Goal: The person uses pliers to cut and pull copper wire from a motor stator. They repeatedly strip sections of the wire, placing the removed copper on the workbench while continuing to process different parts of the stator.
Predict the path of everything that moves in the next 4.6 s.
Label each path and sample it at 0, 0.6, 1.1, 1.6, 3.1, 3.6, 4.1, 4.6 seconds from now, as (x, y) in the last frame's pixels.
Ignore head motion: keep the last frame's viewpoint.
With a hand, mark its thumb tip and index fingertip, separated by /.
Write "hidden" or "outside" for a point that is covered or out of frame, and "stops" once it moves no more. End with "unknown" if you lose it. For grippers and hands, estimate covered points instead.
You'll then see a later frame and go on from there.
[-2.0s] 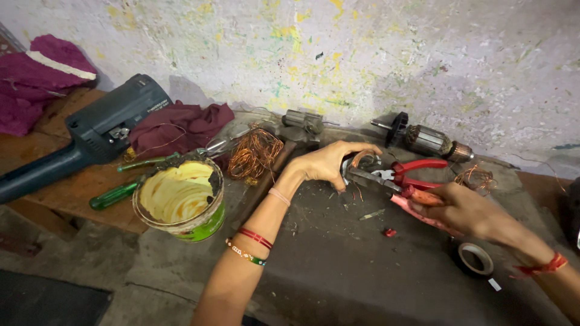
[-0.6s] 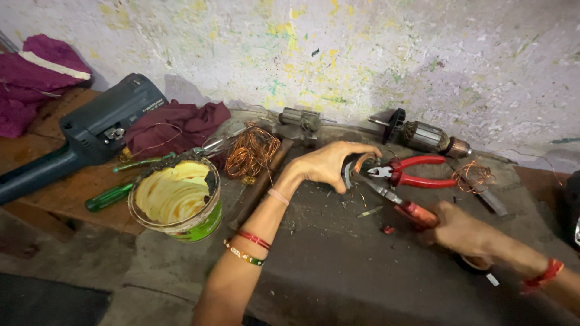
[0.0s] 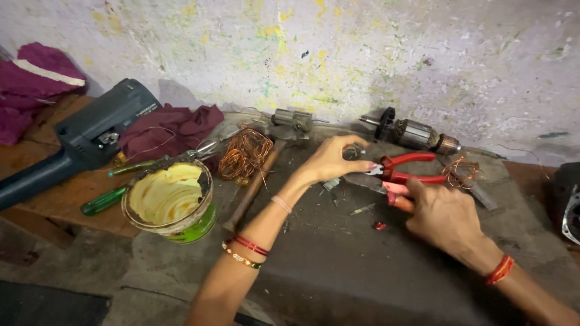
curved motor stator piece with copper winding: (346, 158) (349, 154) (351, 154) (344, 166) (347, 171) (345, 156) (339, 161) (336, 160)
long-nose pliers with pink-orange handles: (388, 189) (388, 196) (388, 201) (394, 201) (406, 195) (395, 185) stops
left hand: (369, 169)/(366, 147) (356, 155)/(369, 148) (358, 156)/(371, 150) (358, 162)/(361, 122) (342, 194)/(363, 150) (343, 174)/(351, 140) (342, 158)/(341, 139) (332, 165)/(338, 138)
right hand: (406, 208)/(415, 189) (397, 210)/(416, 208) (396, 215)/(418, 216) (419, 231)/(418, 226) (425, 213)/(421, 190) (407, 200)/(421, 190) (407, 196)/(417, 184) (406, 202)/(422, 195)

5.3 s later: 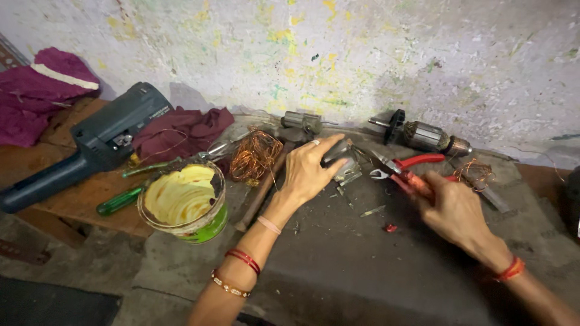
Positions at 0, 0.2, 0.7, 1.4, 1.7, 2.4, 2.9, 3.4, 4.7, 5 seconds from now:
curved motor stator piece with copper winding: (342, 161) (342, 162) (345, 163) (353, 166) (358, 158) (357, 151) (343, 157) (342, 158) (354, 146) (379, 149)
long-nose pliers with pink-orange handles: (401, 177) (404, 181) (412, 209) (420, 209) stops
red-handled diagonal cutters: (397, 168) (397, 168) (397, 168) (397, 168) (397, 168) (397, 168) (397, 168) (397, 168) (441, 148) (437, 150)
left hand: (344, 161)/(340, 136) (342, 158)/(341, 136) (344, 156)/(342, 136) (351, 161)/(349, 141) (354, 154)/(354, 134) (351, 151)/(352, 127) (346, 160)/(347, 134) (344, 158)/(341, 136) (361, 174)/(363, 134) (395, 172)/(380, 129)
right hand: (414, 193)/(427, 190) (412, 191)/(426, 193) (427, 224)/(442, 204) (474, 161)/(450, 158) (475, 167)/(442, 154) (419, 206)/(422, 160) (441, 242)/(423, 195) (423, 226)/(428, 202) (442, 156)/(461, 121) (449, 166)/(449, 129)

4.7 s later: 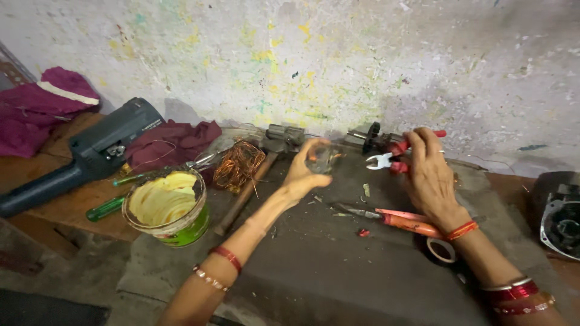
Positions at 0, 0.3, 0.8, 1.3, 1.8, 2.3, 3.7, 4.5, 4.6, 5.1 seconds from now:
curved motor stator piece with copper winding: (321, 158) (344, 160) (339, 155) (340, 159) (338, 160) (342, 163) (344, 167) (357, 177) stops
red-handled diagonal cutters: (396, 158) (395, 160) (379, 177) (377, 179) (377, 180) (380, 177) (375, 185) (387, 190) (386, 189) (391, 188)
left hand: (327, 184)/(329, 147) (359, 181)/(344, 142) (366, 170)/(342, 131) (360, 177)/(345, 139) (366, 176)/(340, 135) (361, 182)/(346, 139) (364, 183)/(348, 146) (369, 207)/(371, 165) (369, 205)/(370, 164) (371, 209)/(372, 167)
right hand: (398, 165)/(409, 133) (406, 175)/(402, 141) (392, 191)/(376, 157) (390, 193)/(380, 157) (388, 189)/(385, 156) (393, 188)/(387, 153) (382, 193)/(378, 159) (384, 213)/(384, 185) (382, 210)/(386, 181) (391, 190)/(395, 176)

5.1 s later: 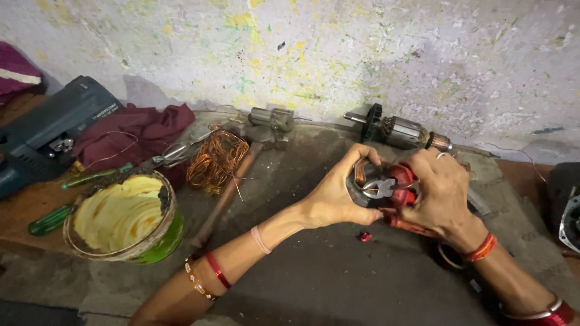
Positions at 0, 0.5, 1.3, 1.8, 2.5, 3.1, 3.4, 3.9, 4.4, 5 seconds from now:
curved motor stator piece with copper winding: (360, 179) (363, 184) (353, 170) (323, 150) (327, 150) (315, 139) (336, 153) (325, 157) (352, 166) (354, 170)
red-handled diagonal cutters: (399, 186) (407, 185) (403, 194) (397, 194) (411, 161) (416, 153) (390, 179) (412, 156) (396, 165) (388, 172)
left hand: (377, 218)/(379, 165) (377, 217)/(383, 170) (339, 165)/(345, 144) (310, 131)/(319, 124) (341, 151)/(337, 139) (302, 115)/(311, 120) (322, 119)/(331, 128) (315, 117)/(329, 144) (344, 143)/(341, 149) (359, 155)/(337, 148)
right hand: (399, 189)/(405, 173) (393, 178)/(423, 162) (405, 185)/(420, 165) (407, 193)/(411, 167) (405, 175)/(411, 150) (426, 168)/(417, 144) (407, 190)/(403, 169) (424, 174)/(417, 154) (410, 180)/(400, 148) (396, 189)/(395, 151)

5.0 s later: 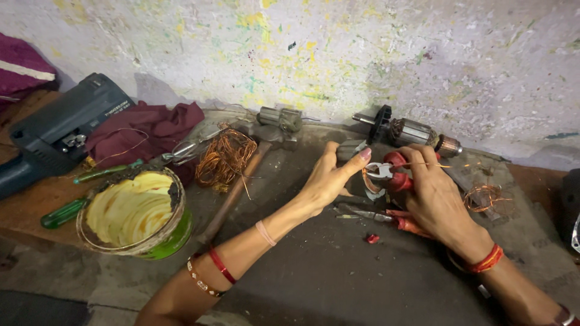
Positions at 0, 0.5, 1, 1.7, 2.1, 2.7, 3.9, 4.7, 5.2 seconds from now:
curved motor stator piece with copper winding: (361, 168) (360, 169) (352, 176) (351, 177) (349, 172) (351, 172) (367, 174) (367, 178) (368, 179)
red-handled diagonal cutters: (395, 171) (400, 175) (393, 185) (396, 191) (392, 191) (388, 166) (399, 172) (399, 171) (402, 176)
left hand: (366, 154)/(344, 146) (368, 157)/(340, 149) (362, 152)/(353, 160) (366, 159)/(358, 160) (363, 156)/(359, 155) (357, 208)/(365, 145) (367, 179)/(374, 144) (363, 190)/(375, 146) (366, 191)/(375, 144)
right hand: (403, 188)/(402, 150) (406, 180)/(414, 163) (399, 194)/(407, 178) (399, 185)/(409, 174) (397, 190)/(409, 177) (396, 189)/(388, 154) (395, 186)/(397, 150) (401, 181)/(405, 147) (399, 191)/(402, 168)

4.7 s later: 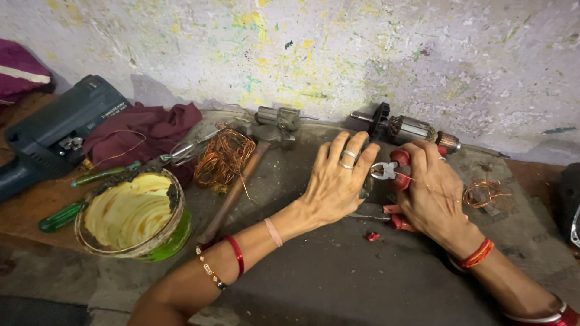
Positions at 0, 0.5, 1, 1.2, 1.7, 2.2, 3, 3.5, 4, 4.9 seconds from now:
curved motor stator piece with copper winding: (367, 177) (368, 178) (375, 191) (371, 192) (360, 174) (347, 160) (353, 170) (341, 164) (344, 165) (334, 146)
red-handled diagonal cutters: (399, 169) (402, 175) (411, 173) (412, 171) (401, 169) (392, 181) (390, 187) stops
left hand: (363, 189)/(374, 145) (366, 190)/(374, 143) (388, 221)/(386, 164) (389, 214)/(393, 173) (370, 198)/(362, 146) (365, 181)/(348, 134) (364, 183)/(360, 138) (346, 178)/(349, 135) (350, 181)/(348, 128) (350, 174)/(341, 130)
right hand: (401, 180)/(404, 146) (399, 190)/(401, 167) (411, 176)/(416, 163) (416, 157)/(428, 159) (402, 184)/(405, 156) (397, 193)/(396, 163) (374, 181)/(373, 172) (369, 175)/(366, 193) (385, 134)/(374, 161) (409, 143)/(400, 174)

